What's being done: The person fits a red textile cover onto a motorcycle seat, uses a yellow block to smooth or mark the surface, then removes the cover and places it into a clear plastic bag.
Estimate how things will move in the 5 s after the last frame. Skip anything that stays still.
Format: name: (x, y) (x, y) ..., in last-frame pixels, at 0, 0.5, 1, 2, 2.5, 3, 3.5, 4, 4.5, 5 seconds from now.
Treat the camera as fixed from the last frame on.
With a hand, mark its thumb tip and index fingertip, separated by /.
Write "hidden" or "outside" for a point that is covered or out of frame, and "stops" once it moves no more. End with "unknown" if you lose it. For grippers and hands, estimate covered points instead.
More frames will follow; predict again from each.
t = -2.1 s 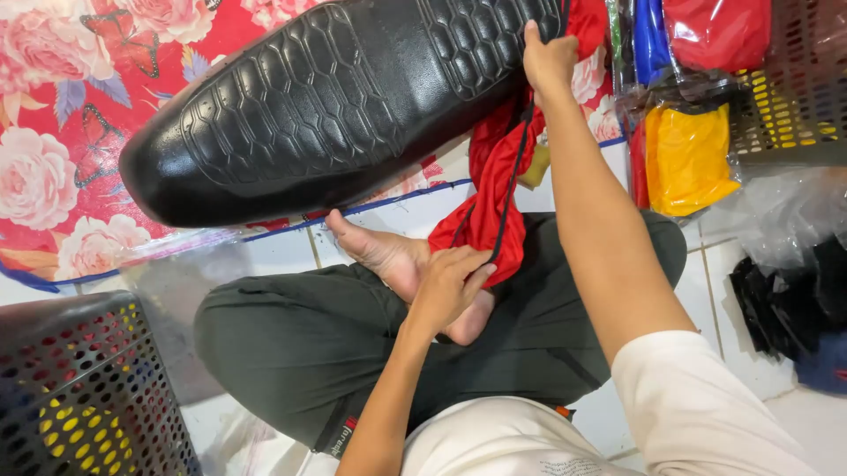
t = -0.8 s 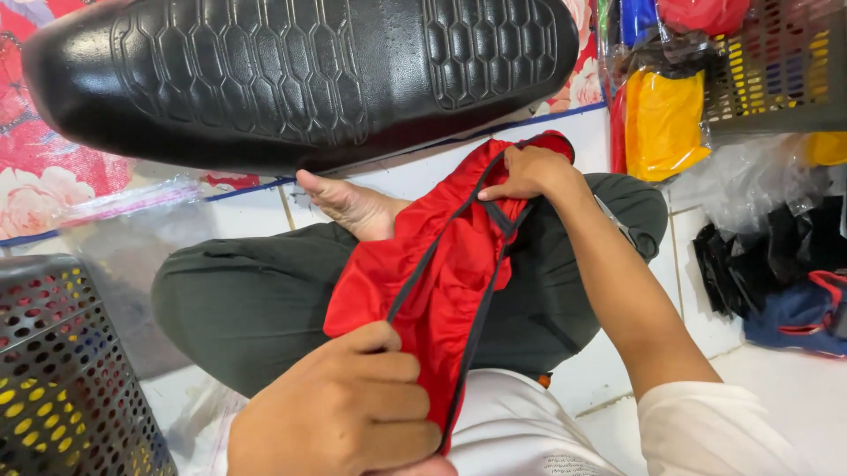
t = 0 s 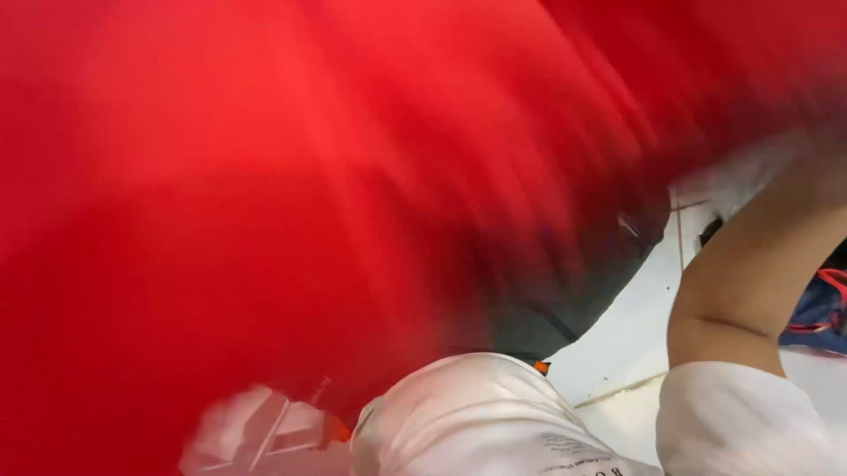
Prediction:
red fabric seat cover: (331, 185) (386, 176) (137, 32) (312, 51) (310, 12) (322, 73) (314, 80) (270, 103) (280, 106) outside
right hand: (662, 49)/(632, 44) (677, 36)/(681, 36) unknown

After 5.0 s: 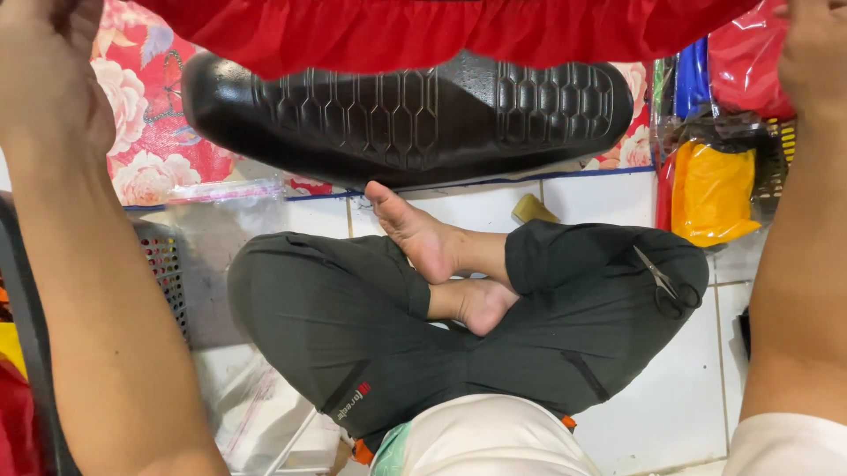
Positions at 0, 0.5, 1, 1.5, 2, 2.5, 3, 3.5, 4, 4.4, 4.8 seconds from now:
red fabric seat cover: (423, 29) (413, 76) (408, 90) (412, 94) (415, 97) (408, 96) (403, 94) (396, 99) (397, 98) (395, 97) (390, 102)
left hand: outside (228, 134)/(222, 118) (246, 154)/(239, 141) (253, 161)/(247, 153) (252, 162)/(244, 153) (250, 155)/(242, 146) (248, 153)/(241, 144) (247, 150)/(238, 138) (251, 151)/(241, 145) (256, 155)/(243, 141) (238, 151)/(233, 134)
right hand: (748, 17)/(744, 6) (616, 117)/(613, 111) (599, 139)/(604, 132) (591, 135)/(598, 124) (594, 145)/(599, 135) (583, 140)/(590, 134) (489, 139)/(494, 124) (468, 132)/(468, 122) stops

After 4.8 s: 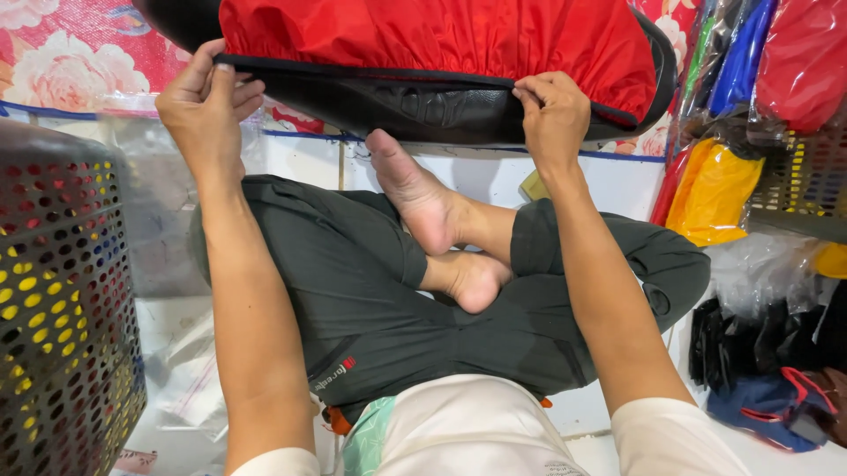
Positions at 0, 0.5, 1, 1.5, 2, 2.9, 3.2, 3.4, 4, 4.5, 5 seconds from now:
left hand: (226, 66)/(220, 40) (226, 71)/(236, 59) (230, 70)/(246, 60) (229, 71)/(250, 67) (229, 68)/(248, 63) (233, 69)/(230, 54) (234, 64)/(237, 53) (237, 63)/(239, 53) (416, 14)/outside (337, 5)/outside (311, 5)/outside
right hand: (520, 89)/(520, 84) (519, 92)/(517, 85) (520, 89)/(515, 84) (497, 96)/(495, 86) (443, 99)/(418, 69) (444, 104)/(415, 79) (438, 108)/(418, 80) (440, 107)/(420, 78) (464, 11)/outside (543, 42)/(575, 2) (608, 61)/(635, 27)

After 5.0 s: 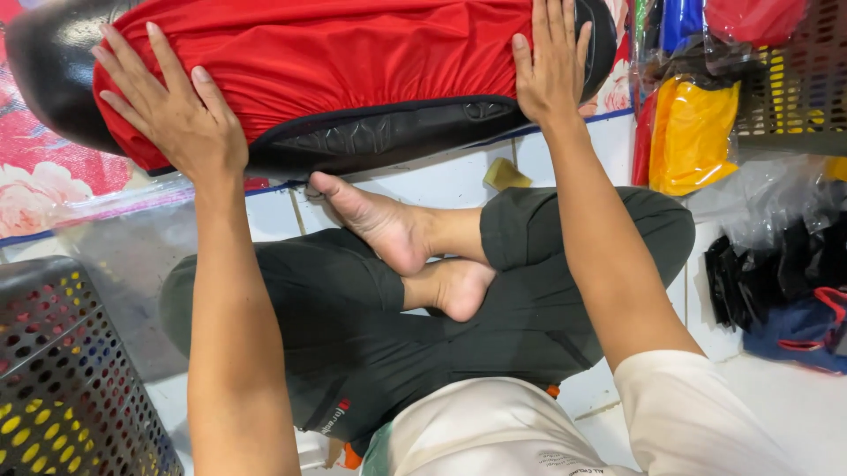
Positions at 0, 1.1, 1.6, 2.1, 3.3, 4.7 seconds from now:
red fabric seat cover: (347, 61) (339, 69) (310, 93) stops
yellow block: (506, 176) (505, 170) (472, 166) (439, 76) (416, 195) (416, 195)
left hand: (197, 64)/(150, 21) (374, 138)/(382, 123) (372, 126)/(384, 106) (367, 126)/(375, 105) stops
right hand: (521, 35)/outside (512, 190)/(518, 167) (468, 179)/(476, 157) (436, 78)/(454, 36) (480, 81)/(482, 67) (596, 157)/(595, 160)

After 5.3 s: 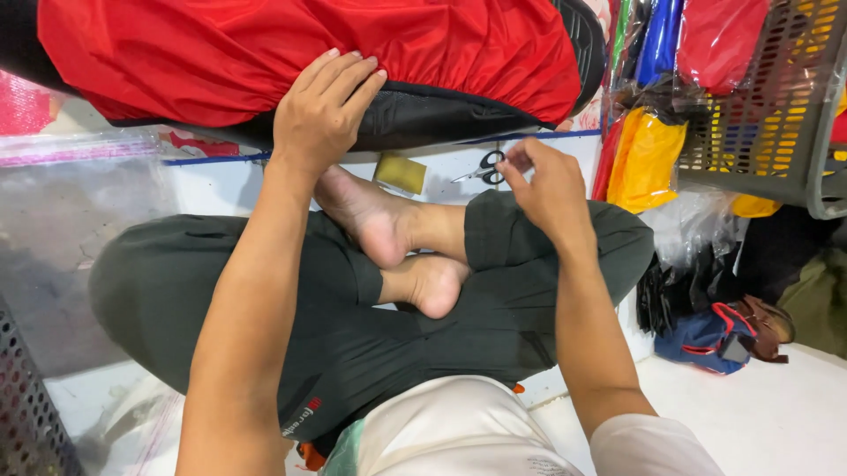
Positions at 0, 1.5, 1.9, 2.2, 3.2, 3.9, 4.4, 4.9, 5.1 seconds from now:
yellow block: (400, 173) (400, 173) (388, 166) (400, 177) (537, 5) (480, 198) (497, 236) (472, 234) (513, 216)
left hand: (367, 87)/(379, 68) (372, 84)/(387, 72) (393, 111)/(414, 84) (395, 112)/(413, 82) (396, 112)/(413, 78) (455, 199)/(458, 140) (436, 208)/(441, 206) (443, 246)/(448, 239) (370, 229)/(375, 228)
right hand: (507, 166)/(517, 157) (421, 195)/(423, 177) (395, 192)/(398, 166) (397, 190)/(414, 177) outside (472, 201)/(494, 179) (489, 233)/(516, 222) (469, 236)/(476, 215) (514, 217)/(519, 199)

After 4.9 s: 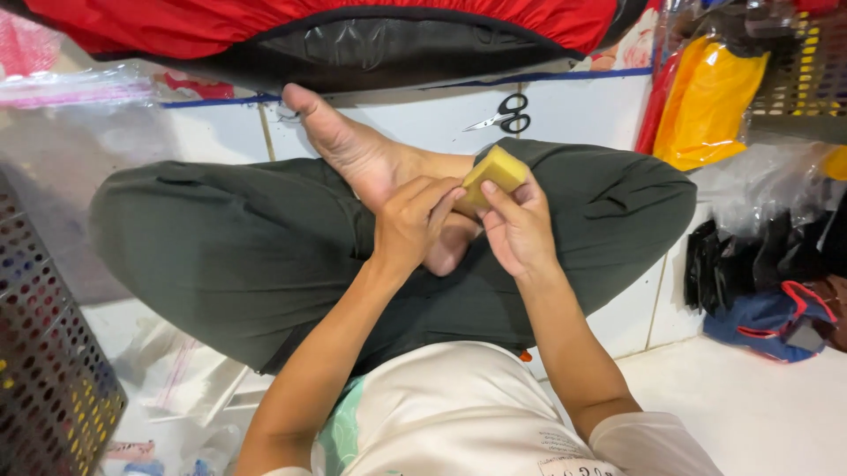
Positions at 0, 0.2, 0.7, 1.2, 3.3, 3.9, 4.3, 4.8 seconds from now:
yellow block: (491, 181) (539, 162) (562, 154) (489, 131) hidden outside (632, 5) (249, 43)
left hand: (455, 191)/(460, 183) (378, 172)/(382, 170) (225, 130)/(219, 124) (375, 52)/(378, 14) outside outside outside outside
right hand: (488, 185)/(497, 161) (540, 164)/(547, 144) (567, 160)/(569, 142) (495, 128)/(515, 88) unknown

